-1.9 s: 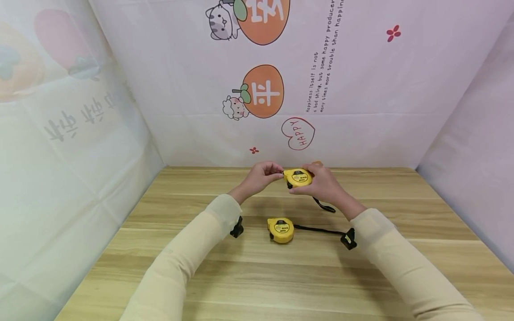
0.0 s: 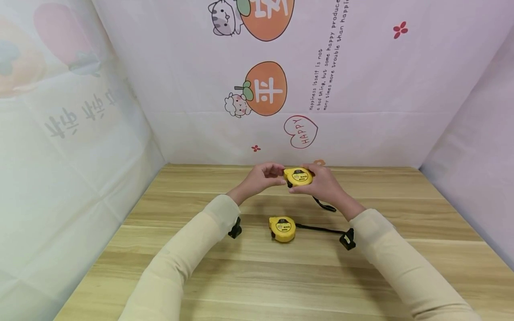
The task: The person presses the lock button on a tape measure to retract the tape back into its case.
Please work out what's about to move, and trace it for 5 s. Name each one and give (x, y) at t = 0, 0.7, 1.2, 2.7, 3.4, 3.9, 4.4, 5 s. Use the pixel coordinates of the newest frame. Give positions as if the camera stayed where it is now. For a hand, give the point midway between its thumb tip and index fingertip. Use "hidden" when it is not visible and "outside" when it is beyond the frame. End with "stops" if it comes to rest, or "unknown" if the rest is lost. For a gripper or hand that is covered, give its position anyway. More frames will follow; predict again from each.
yellow tape measure: (299, 177) (296, 178) (293, 181) (286, 189) (284, 193) stops
left hand: (290, 176) (292, 179) (291, 182) (283, 190) (282, 193) stops
right hand: (299, 179) (296, 181) (293, 185) (289, 193) (288, 197) stops

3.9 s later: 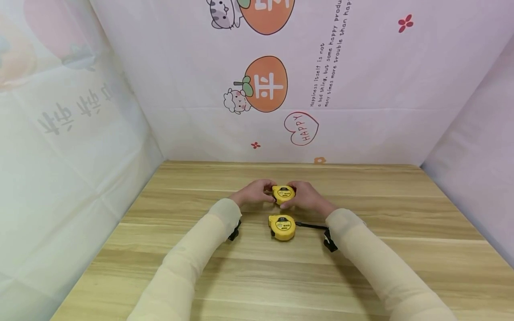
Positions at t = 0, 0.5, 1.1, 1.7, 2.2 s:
right hand: (287, 197) (287, 198) (287, 198) (289, 197) (295, 184)

